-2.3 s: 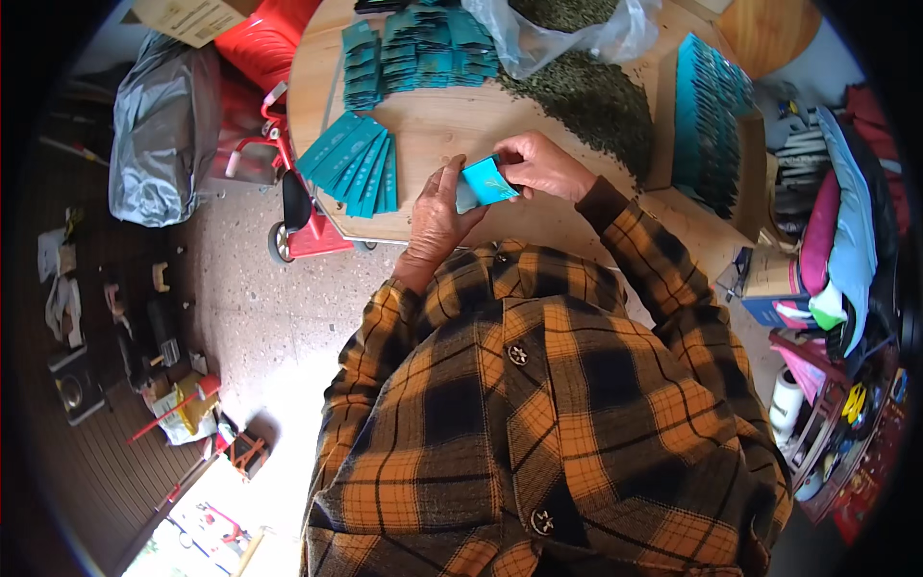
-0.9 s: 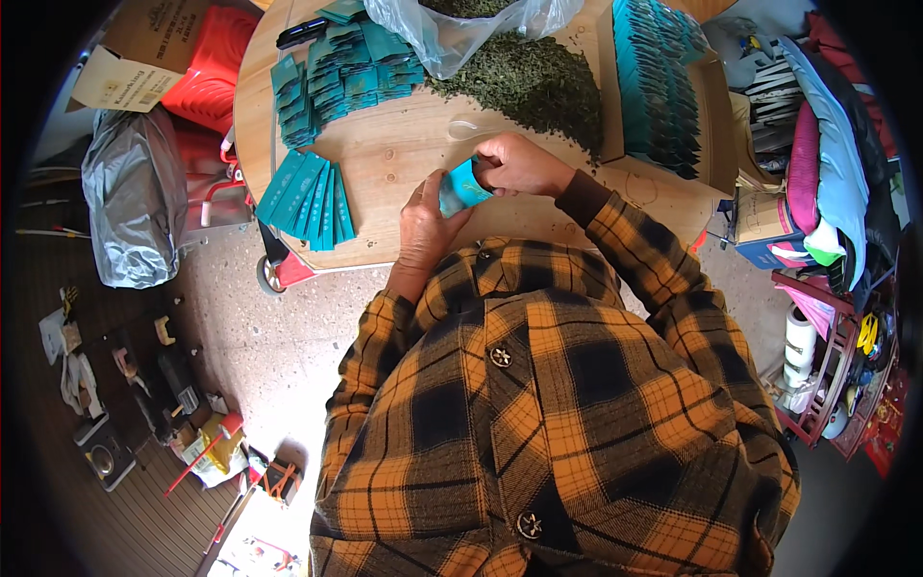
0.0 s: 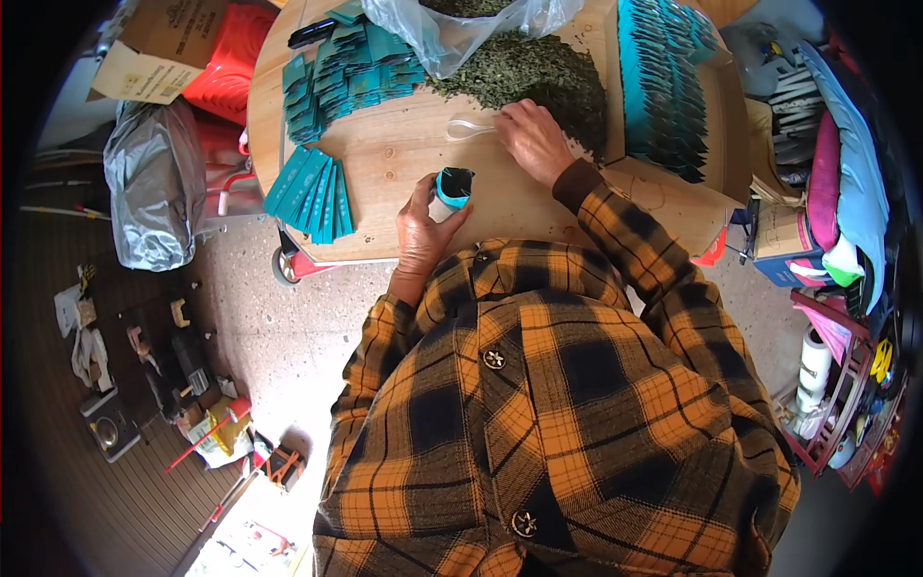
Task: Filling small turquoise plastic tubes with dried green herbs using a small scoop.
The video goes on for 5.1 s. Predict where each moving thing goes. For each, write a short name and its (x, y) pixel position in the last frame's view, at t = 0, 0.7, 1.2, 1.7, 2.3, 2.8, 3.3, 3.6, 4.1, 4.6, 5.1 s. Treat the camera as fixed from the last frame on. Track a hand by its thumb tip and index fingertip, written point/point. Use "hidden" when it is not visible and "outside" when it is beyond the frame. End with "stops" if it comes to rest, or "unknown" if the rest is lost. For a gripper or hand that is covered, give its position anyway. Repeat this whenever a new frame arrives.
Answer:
turquoise foil pouch: (451, 192) (450, 197) (446, 175) (455, 173) stops
clear plastic spoon: (473, 130) (504, 114) (517, 111) (503, 152) (492, 154) (530, 162) (520, 124) (509, 133) (493, 154) (501, 138) (524, 120)
right hand: (510, 134)/(500, 120) (517, 112)/(513, 113) (540, 124)/(534, 113) (548, 152)/(540, 147) (530, 160)/(520, 162) (545, 155)/(542, 155) (534, 130)/(534, 124) (539, 149)/(537, 140) (533, 164)/(523, 161) (538, 148)/(527, 143) (530, 114)/(525, 113)

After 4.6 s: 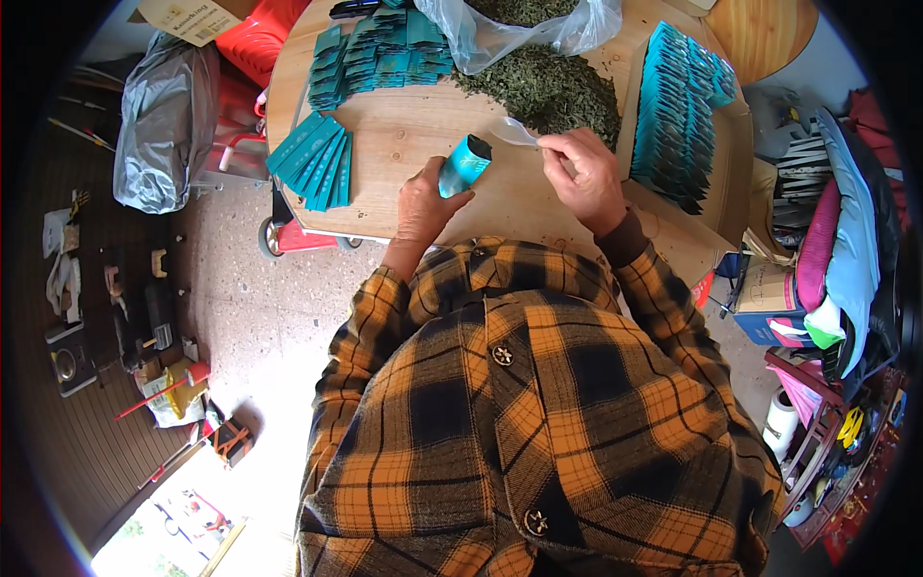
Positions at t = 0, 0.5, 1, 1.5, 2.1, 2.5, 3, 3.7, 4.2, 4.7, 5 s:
clear plastic spoon: (516, 134) (539, 129) (528, 127) (507, 142) (522, 158) (540, 128) (529, 113) (501, 140) (529, 154) (544, 126) (529, 117)
right hand: (549, 152)/(540, 145) (546, 125)/(541, 124) (553, 151)/(549, 140) (542, 169)/(530, 161) (544, 155)/(539, 150) (551, 123)/(546, 123) (554, 136)/(552, 124) (541, 160)/(528, 153) (551, 156)/(547, 152) (556, 121)/(555, 122) (544, 126)/(545, 121)

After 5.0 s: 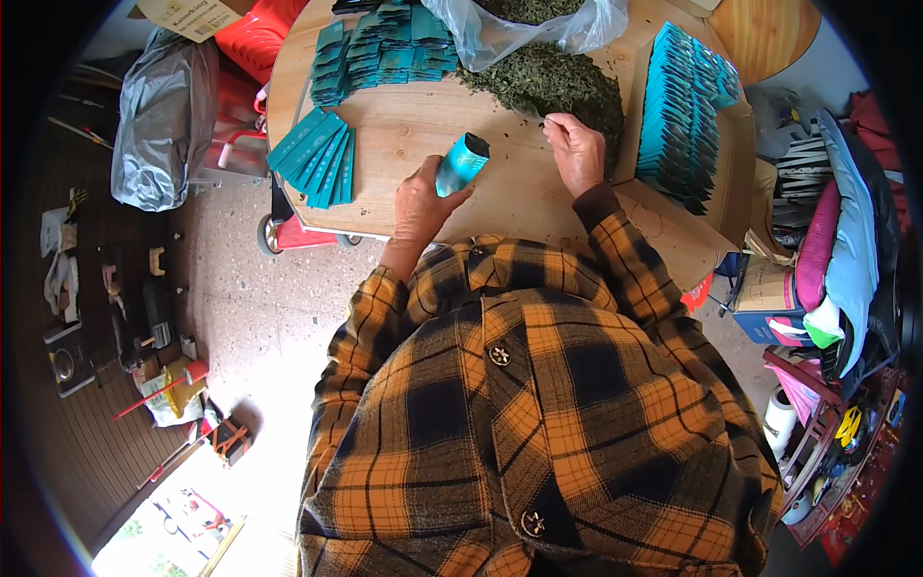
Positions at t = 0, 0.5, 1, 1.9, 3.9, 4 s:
clear plastic spoon: (532, 115) (509, 139) (502, 138) (535, 113) (528, 110) (526, 106)
right hand: (547, 124)/(548, 119) (547, 151)/(544, 146) (541, 169)/(530, 164) (551, 109)/(548, 111) stops

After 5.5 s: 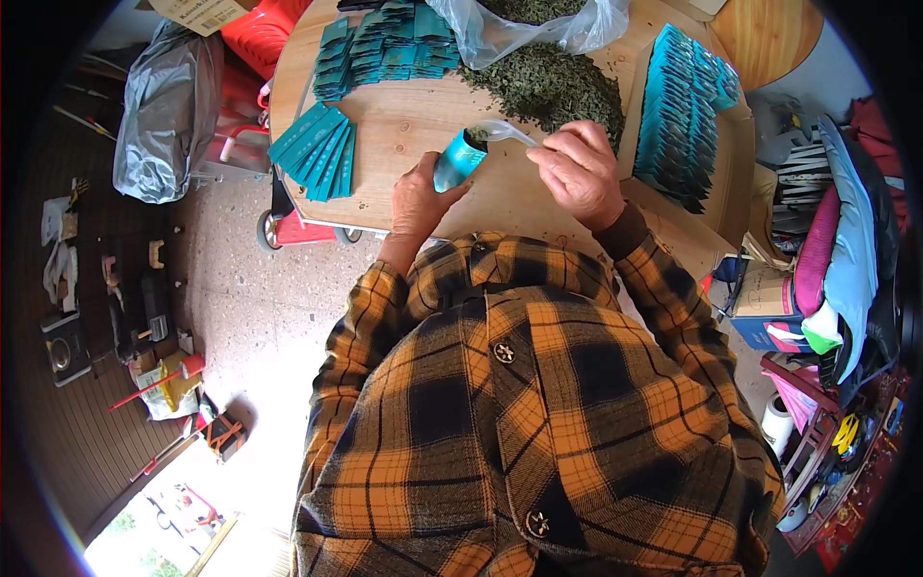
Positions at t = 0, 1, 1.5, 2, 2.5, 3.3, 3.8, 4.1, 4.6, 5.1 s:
clear plastic spoon: (506, 131) (542, 123) (523, 109) (505, 138) (501, 145) (488, 150) (503, 147) (532, 110) (517, 116) (499, 133)
right hand: (546, 162)/(536, 153) (552, 115)/(555, 119) (548, 123)/(550, 120) (539, 164)/(536, 160) (536, 180)/(531, 176) (506, 145)/(500, 147) (530, 137)/(523, 138) (556, 116)/(553, 113) (559, 141)/(555, 131) (540, 158)/(529, 148)

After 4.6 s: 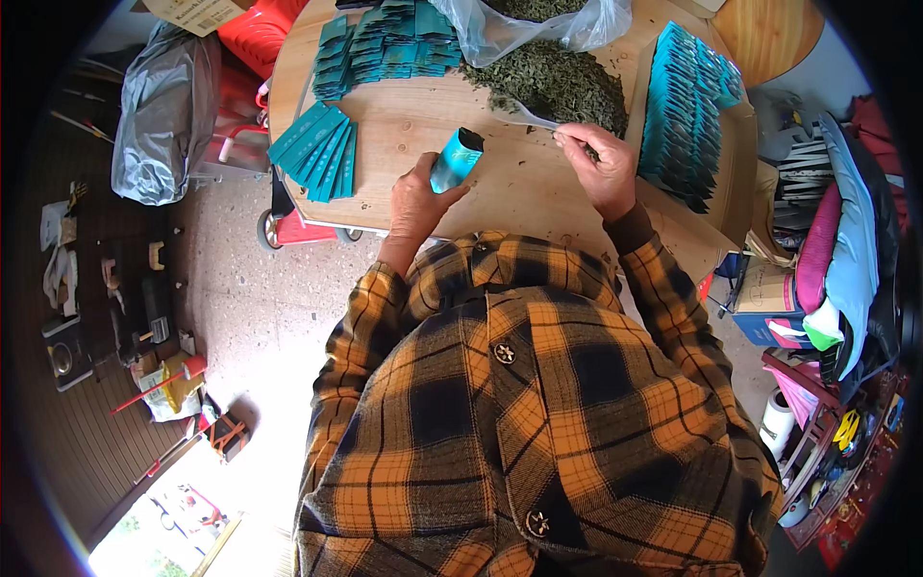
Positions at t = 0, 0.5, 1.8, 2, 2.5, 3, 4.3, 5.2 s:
clear plastic spoon: (522, 115) (505, 133) (539, 115) (535, 111) (534, 118) (500, 140) (530, 157) (543, 105)
right hand: (565, 140)/(560, 130) (547, 158)/(535, 148) (546, 104)/(553, 110) (543, 108)/(544, 107) (562, 134)/(559, 126) (539, 160)/(529, 151) (551, 146)/(546, 148) (563, 112)/(556, 104)

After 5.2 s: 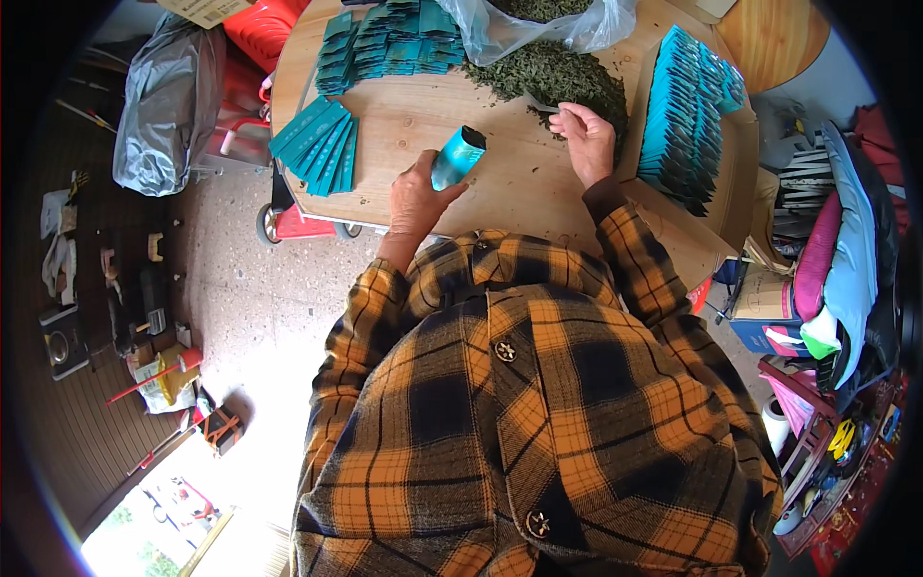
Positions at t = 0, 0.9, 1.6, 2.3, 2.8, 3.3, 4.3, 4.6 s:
turquoise foil pouch: (459, 157) (458, 157) (455, 157) (452, 175) (398, 155) (410, 152) (449, 161) (453, 162)
clear plastic spoon: (541, 105) (502, 131) (538, 180) (506, 177) (495, 164) (483, 140) (507, 128) (493, 138)
left hand: (463, 185)/(438, 160) (463, 185)/(437, 157) (462, 185)/(435, 158) (476, 195)/(457, 151) (443, 174)/(424, 148) (449, 177)/(431, 152) (460, 188)/(434, 156) (462, 191)/(436, 160)
right hand: (560, 112)/(554, 104) (540, 151)/(527, 140) (549, 173)/(550, 177) (526, 170)/(522, 170) (519, 153)/(512, 154) (515, 134)/(511, 133) (555, 139)/(554, 132) (536, 153)/(525, 146)

